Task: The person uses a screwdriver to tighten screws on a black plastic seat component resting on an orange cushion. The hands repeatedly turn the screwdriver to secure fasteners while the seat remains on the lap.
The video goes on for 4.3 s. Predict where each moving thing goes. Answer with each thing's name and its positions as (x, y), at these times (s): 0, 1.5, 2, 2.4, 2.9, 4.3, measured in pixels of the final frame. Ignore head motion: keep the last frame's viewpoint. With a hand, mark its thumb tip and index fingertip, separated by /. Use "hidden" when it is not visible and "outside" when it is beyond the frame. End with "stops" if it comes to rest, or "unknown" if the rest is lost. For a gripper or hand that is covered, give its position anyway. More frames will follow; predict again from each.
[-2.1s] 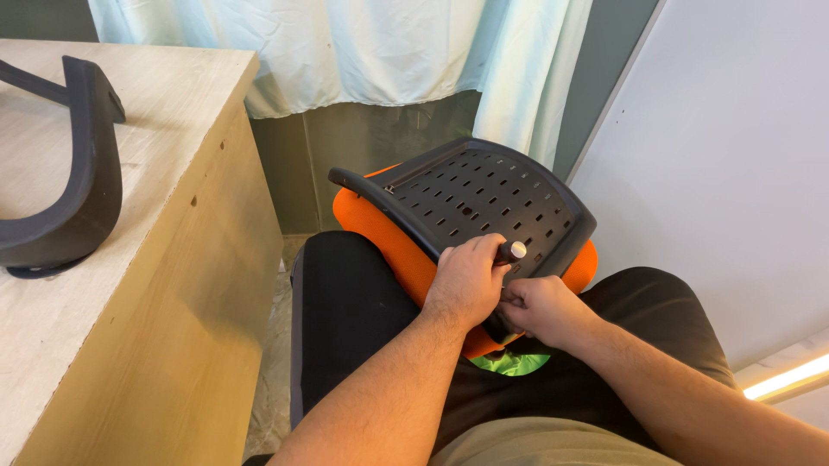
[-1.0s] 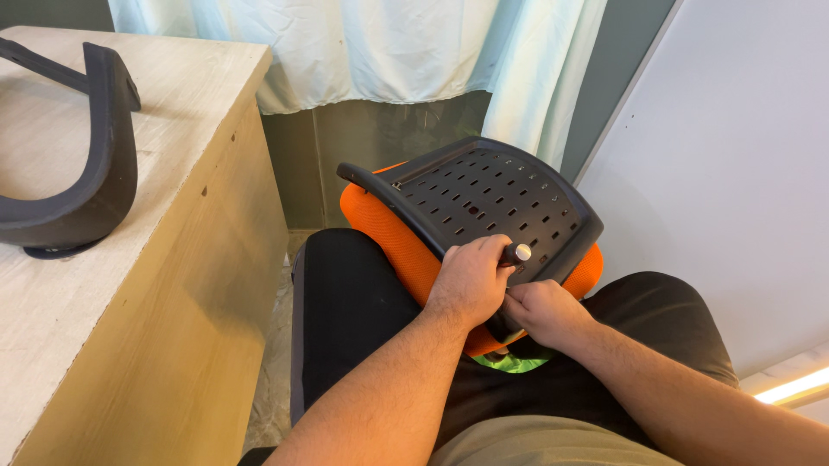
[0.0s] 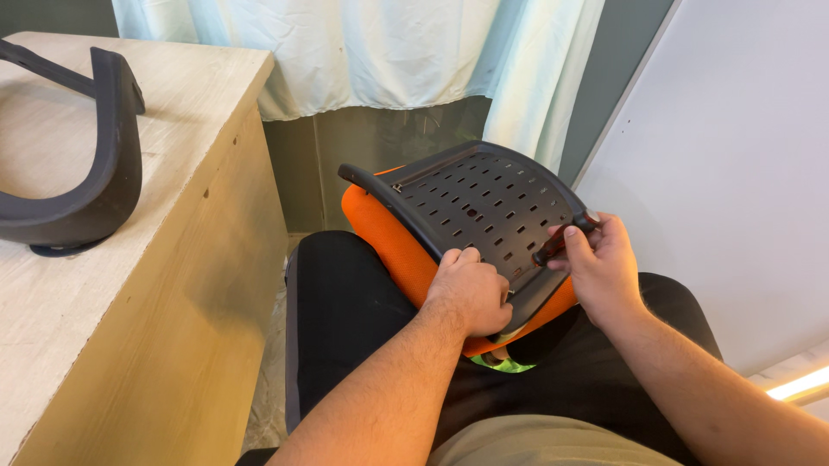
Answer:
red and black screwdriver: (549, 250) (537, 250) stops
left hand: (501, 310)/(493, 311) (505, 316)/(485, 304) (523, 304)/(510, 286) (537, 268)/(523, 253) (529, 268)/(522, 256) (530, 265)/(534, 263)
right hand: (572, 227)/(574, 214) (556, 225)/(556, 195) (555, 217)/(545, 194) (566, 208)/(551, 195) (563, 207)/(548, 191) (579, 210)/(549, 200)

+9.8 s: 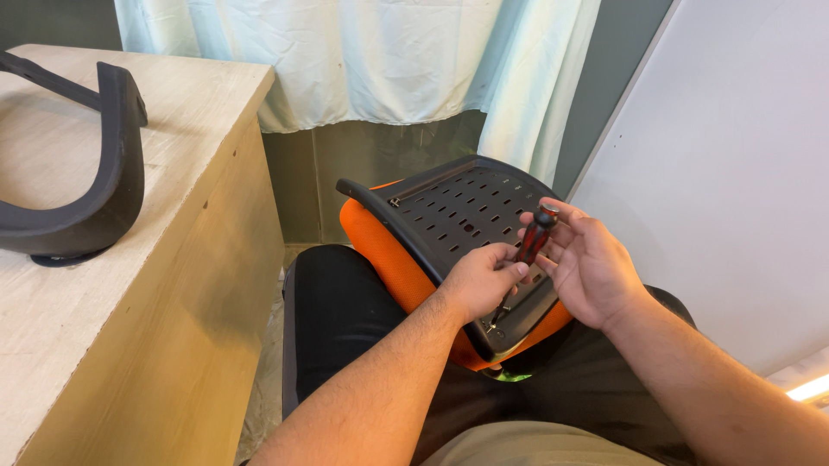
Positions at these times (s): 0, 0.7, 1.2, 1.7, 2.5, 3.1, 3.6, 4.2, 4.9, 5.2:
right hand: (574, 215)/(547, 207) (561, 214)/(548, 214) (567, 217)/(541, 210) (573, 219)/(541, 211) (572, 221)/(540, 217) (569, 224)/(541, 218) (572, 224)/(541, 217) (567, 221)/(539, 221) stops

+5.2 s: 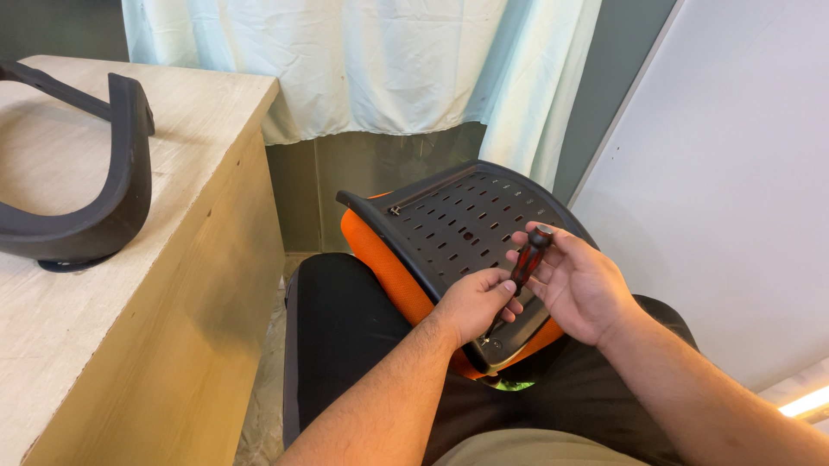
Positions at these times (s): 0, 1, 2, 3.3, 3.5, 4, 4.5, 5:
left hand: (514, 284)/(522, 288) (518, 291)/(521, 289) (519, 298)/(514, 291) (520, 292)/(521, 289) (517, 287)/(523, 287) (516, 290)/(524, 288) (519, 294)/(518, 290) (521, 301)/(517, 291)

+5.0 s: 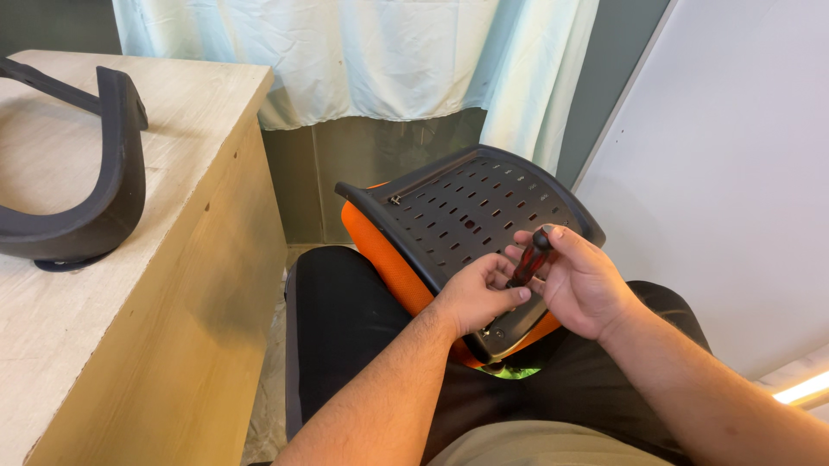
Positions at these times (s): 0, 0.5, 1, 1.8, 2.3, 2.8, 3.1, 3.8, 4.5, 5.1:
left hand: (520, 294)/(516, 284) (519, 279)/(524, 279) (517, 278)/(528, 281) (514, 284)/(526, 279) (516, 280)/(528, 279) (514, 288)/(516, 284) (510, 281)/(520, 280) (520, 290)/(515, 278) (516, 282)/(525, 279) (515, 280)/(527, 281)

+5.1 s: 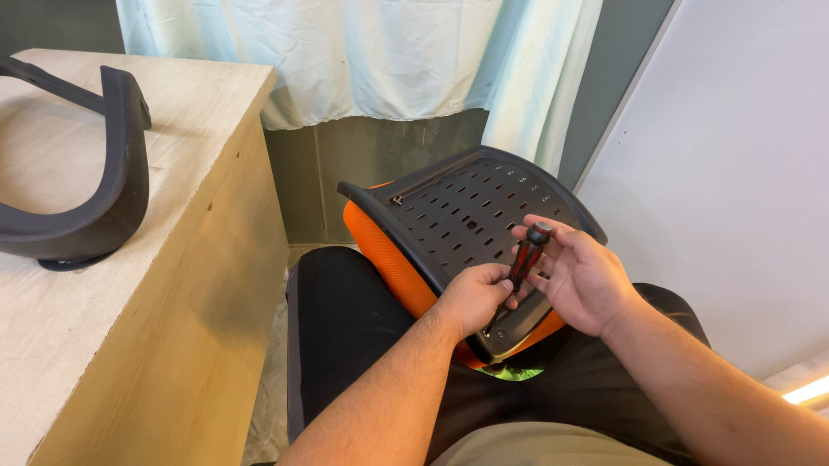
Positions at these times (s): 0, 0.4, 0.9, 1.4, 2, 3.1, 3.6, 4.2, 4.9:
red and black screwdriver: (519, 268) (518, 268) (525, 272) (525, 274) (523, 270) (522, 269) (522, 271) (527, 249) (510, 265)
left hand: (518, 281)/(529, 282) (524, 293)/(518, 278) (518, 286)/(524, 284) (524, 296)/(520, 283) (522, 293)/(519, 282) (518, 287)/(522, 275) (525, 291)/(524, 279) (533, 266)/(513, 253) (518, 278)/(500, 267)
right hand: (561, 234)/(533, 225) (550, 232)/(532, 224) (560, 234)/(536, 227) (549, 229)/(536, 232) (546, 232)/(539, 228) (551, 235)/(533, 231) (555, 235)/(533, 234) (523, 297)/(520, 290) (510, 322)/(508, 308)

